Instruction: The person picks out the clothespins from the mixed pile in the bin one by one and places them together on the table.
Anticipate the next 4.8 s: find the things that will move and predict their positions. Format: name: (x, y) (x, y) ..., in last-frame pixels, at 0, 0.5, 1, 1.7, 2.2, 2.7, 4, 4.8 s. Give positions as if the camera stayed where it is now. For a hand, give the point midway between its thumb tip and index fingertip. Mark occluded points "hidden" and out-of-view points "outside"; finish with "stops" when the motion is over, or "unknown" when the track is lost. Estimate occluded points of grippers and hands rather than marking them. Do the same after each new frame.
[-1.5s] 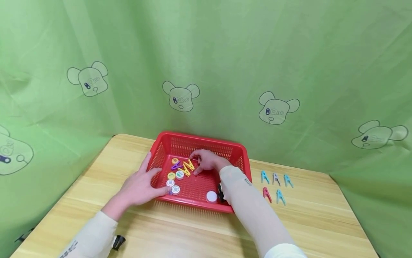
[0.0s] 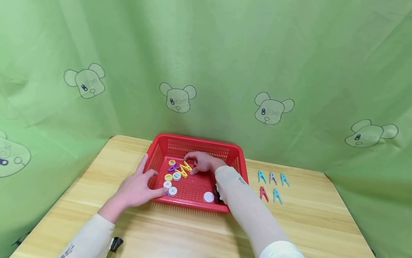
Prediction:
yellow clothespin: (186, 167) (187, 166) (191, 164) (199, 160) (202, 154) (214, 152) (245, 160) (268, 170)
right hand: (197, 166) (198, 166) (201, 164) (211, 161) (215, 155) (226, 154) (257, 162) (280, 172)

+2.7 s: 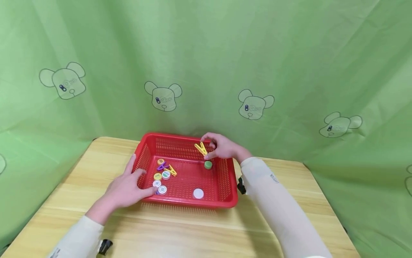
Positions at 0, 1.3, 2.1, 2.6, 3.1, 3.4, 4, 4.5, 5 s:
yellow clothespin: (202, 149) (231, 155) (253, 163) (264, 171) (274, 180) (279, 187) (277, 191) stops
right hand: (213, 150) (243, 156) (264, 164) (275, 172) (284, 181) (289, 187) (285, 192) (287, 189) (290, 184)

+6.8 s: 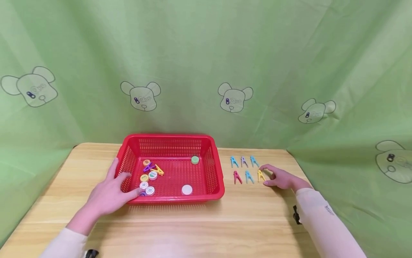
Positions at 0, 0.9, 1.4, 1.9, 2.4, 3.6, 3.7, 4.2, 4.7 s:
right hand: (270, 175) (269, 175) (269, 175) (272, 170) (262, 156) (213, 137) (210, 137) (192, 141) (176, 150)

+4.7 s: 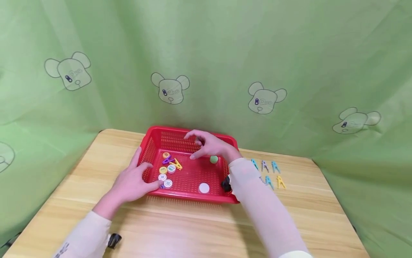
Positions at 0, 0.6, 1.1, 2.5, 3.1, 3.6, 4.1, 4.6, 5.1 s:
yellow clothespin: (176, 164) (176, 164) (176, 164) (178, 163) (180, 162) (188, 158) (190, 155) (201, 153) (215, 156)
right hand: (198, 147) (191, 154) (190, 160) (189, 163) (191, 161) (199, 159) (201, 156) (212, 154) (226, 157)

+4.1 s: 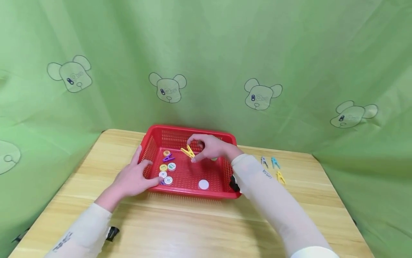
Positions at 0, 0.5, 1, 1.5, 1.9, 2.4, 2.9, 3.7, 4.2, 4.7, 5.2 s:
yellow clothespin: (189, 152) (198, 150) (212, 153) (222, 156) (230, 160) (236, 165) (242, 169) (255, 181) (257, 193) (257, 197) (257, 199)
right hand: (199, 153) (210, 151) (223, 154) (234, 157) (241, 161) (247, 166) (254, 170) (266, 182) (267, 193) (268, 197) (267, 199)

